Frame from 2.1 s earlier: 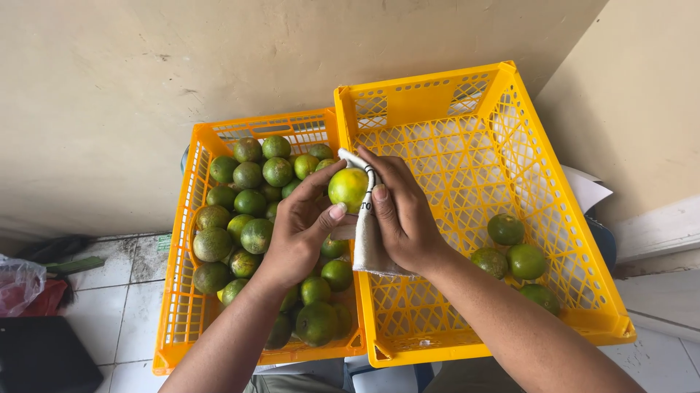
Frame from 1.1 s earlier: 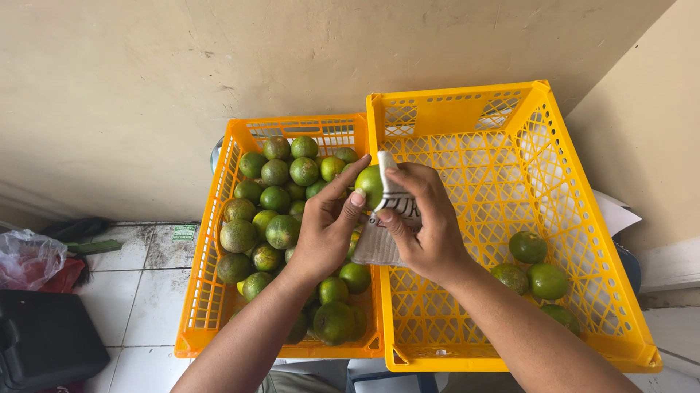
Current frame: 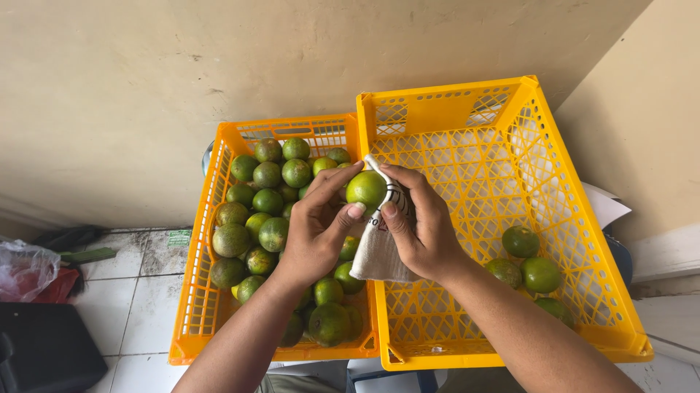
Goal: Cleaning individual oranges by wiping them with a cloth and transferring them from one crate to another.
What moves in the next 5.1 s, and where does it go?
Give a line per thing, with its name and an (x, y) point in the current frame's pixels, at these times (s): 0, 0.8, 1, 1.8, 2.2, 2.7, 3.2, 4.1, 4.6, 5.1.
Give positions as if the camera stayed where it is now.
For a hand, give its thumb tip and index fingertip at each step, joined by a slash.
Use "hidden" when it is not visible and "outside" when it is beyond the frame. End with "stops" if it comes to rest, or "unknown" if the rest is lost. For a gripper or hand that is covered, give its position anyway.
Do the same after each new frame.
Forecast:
left hand: (358, 202)/(358, 163) (357, 205)/(360, 174) (360, 206)/(368, 173) (349, 197)/(353, 164) (368, 209)/(358, 165) (334, 188)/(340, 173) (364, 206)/(366, 172) (371, 211)/(365, 170) (353, 192)/(359, 172) (348, 194)/(348, 177)
right hand: (389, 206)/(381, 168) (366, 217)/(365, 173) (390, 208)/(374, 166) (392, 200)/(381, 165) (378, 211)/(371, 167) (381, 207)/(371, 167) (392, 201)/(377, 164) (406, 200)/(372, 171) (374, 210)/(377, 164) (365, 218)/(367, 172)

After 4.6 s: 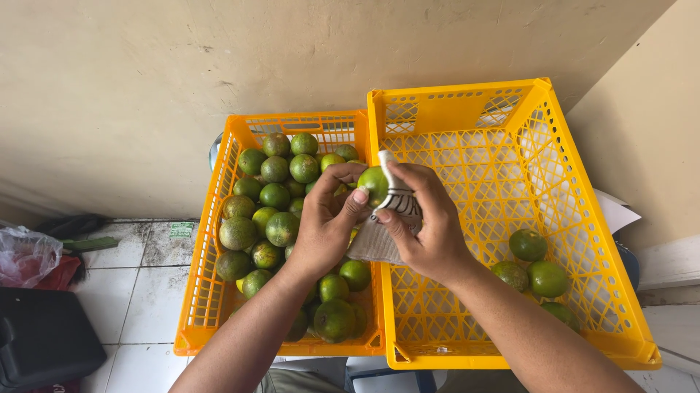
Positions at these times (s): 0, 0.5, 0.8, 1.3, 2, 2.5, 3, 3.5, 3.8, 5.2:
yellow-green orange: (373, 186) (365, 188) (373, 189) (369, 188) (352, 183) (343, 172) (342, 171) (347, 173) (347, 174) (361, 199)
white cloth with printed lettering: (388, 219) (382, 219) (381, 224) (378, 226) (371, 218) (372, 217) (373, 217) (372, 215) (371, 215) (375, 226)
left hand: (362, 188)/(368, 169) (357, 191)/(357, 174) (369, 201)/(376, 167) (357, 190)/(362, 162) (324, 178)/(344, 163) (317, 176)/(329, 159) (315, 175)/(330, 159) (322, 178)/(334, 160) (323, 177)/(334, 160) (346, 189)/(361, 173)
right hand: (383, 207)/(387, 161) (373, 215)/(376, 169) (381, 208)/(383, 161) (381, 210)/(381, 165) (374, 208)/(368, 164) (380, 205)/(364, 172) (379, 203)/(364, 167) (379, 204)/(365, 168) (375, 209)/(360, 173) (369, 218)/(363, 174)

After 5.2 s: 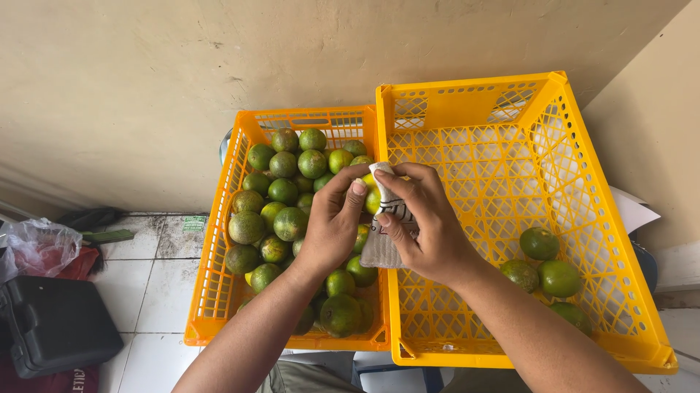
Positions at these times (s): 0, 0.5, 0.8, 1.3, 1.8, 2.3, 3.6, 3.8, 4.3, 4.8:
yellow-green orange: (372, 194) (375, 179) (382, 183) (374, 192) (389, 186) (385, 194) (391, 181) (381, 190) stops
white cloth with printed lettering: (386, 222) (394, 209) (393, 228) (390, 224) (402, 235) (395, 236) (394, 224) (391, 229) (391, 236) (395, 235)
left hand: (357, 184)/(373, 168) (366, 184)/(373, 157) (380, 196)/(376, 156) (365, 183)/(368, 169) (384, 198)/(373, 161) (379, 194)/(389, 172) (382, 194)/(382, 162) (365, 184)/(369, 160) (371, 191)/(377, 171) (382, 201)/(390, 174)
right hand: (381, 213)/(375, 169) (388, 204)/(383, 161) (400, 196)/(391, 154) (384, 210)/(378, 166) (416, 189)/(394, 156) (406, 201)/(393, 161) (404, 197)/(400, 151) (387, 205)/(385, 162) (394, 203)/(385, 160) (403, 194)/(390, 157)

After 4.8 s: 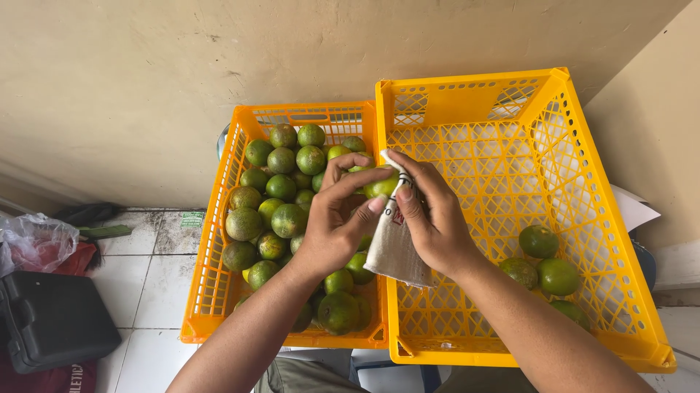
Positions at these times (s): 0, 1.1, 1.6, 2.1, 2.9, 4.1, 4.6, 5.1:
yellow-green orange: (382, 184) (373, 182) (373, 183) (385, 185) (378, 190) (365, 166) (315, 140) (334, 149)
white cloth with printed lettering: (395, 233) (391, 218) (391, 215) (394, 232) (390, 226) (408, 171) (369, 193) (370, 203)
left hand: (382, 198)/(390, 171) (374, 190)/(374, 164) (352, 178)/(366, 163) (362, 182)/(370, 153) (354, 175)/(379, 177) (368, 179)/(353, 150) (313, 152)/(295, 130) (337, 158)/(320, 134)
right hand: (403, 191)/(390, 154) (383, 205)/(383, 159) (383, 205)/(380, 162) (402, 196)/(394, 149) (389, 203)/(386, 156) (429, 176)/(428, 136) (372, 235)/(365, 243) (377, 232)/(374, 217)

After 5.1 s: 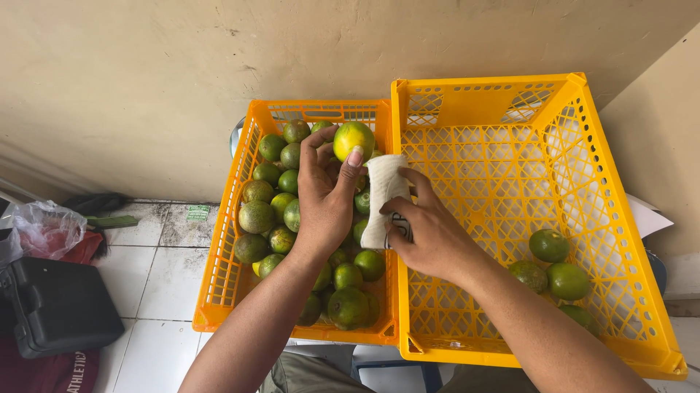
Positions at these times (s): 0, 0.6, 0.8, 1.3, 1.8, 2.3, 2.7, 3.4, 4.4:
yellow-green orange: (353, 143) (375, 159) (390, 166) (409, 188) (437, 200) (485, 247) (489, 268) (496, 298) (502, 309)
white cloth with printed lettering: (385, 199) (387, 215) (410, 218) stops
left hand: (357, 152)/(340, 128) (359, 162)/(367, 148) (374, 168)/(379, 156) (385, 176)/(400, 170) (416, 204)/(420, 177) (457, 267)/(458, 240) (457, 308)/(461, 290) (451, 304)/(455, 288) (438, 305)/(455, 299)
right hand: (391, 228)/(387, 213) (406, 209)/(394, 190) (410, 192)/(418, 146) (415, 201)/(418, 167) (438, 215)/(438, 175) (483, 267)/(479, 232) (484, 291)/(473, 250) (496, 321)/(477, 282) (502, 337)/(487, 300)

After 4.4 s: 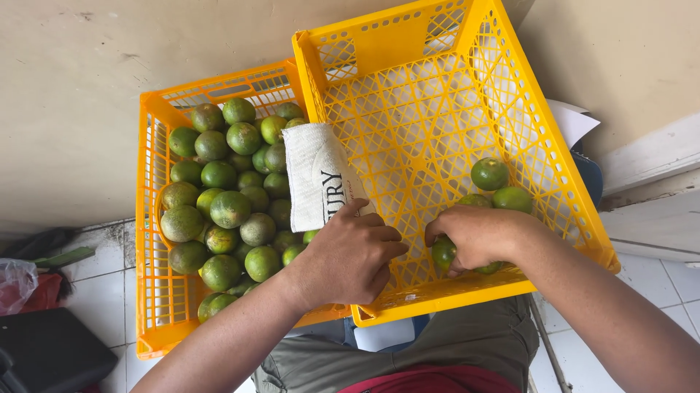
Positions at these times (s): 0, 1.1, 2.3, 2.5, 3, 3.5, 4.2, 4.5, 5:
white cloth with printed lettering: (320, 176) (300, 162) (325, 169) (318, 169) (336, 184) (339, 164) (275, 155) (296, 158) (288, 167)
green orange: hidden (302, 210) (302, 210) (302, 210) (313, 209) (300, 195) (266, 158) (278, 156) (259, 145)
left hand: (378, 265)/(397, 254) (291, 148)/(296, 141) (289, 174)/(265, 149) (291, 174)/(266, 147) (316, 225)/(309, 204) (288, 159)/(271, 161) (244, 146)/(280, 140) (281, 159)/(287, 137) (269, 155)/(270, 130)
right hand: (453, 279)/(437, 245) (317, 209)/(312, 134) (336, 172)/(333, 157) (317, 153)/(327, 146) (340, 176)/(328, 148) (345, 136)/(340, 142) (307, 153)/(282, 127) (323, 140)/(293, 116) (304, 159)/(289, 115)

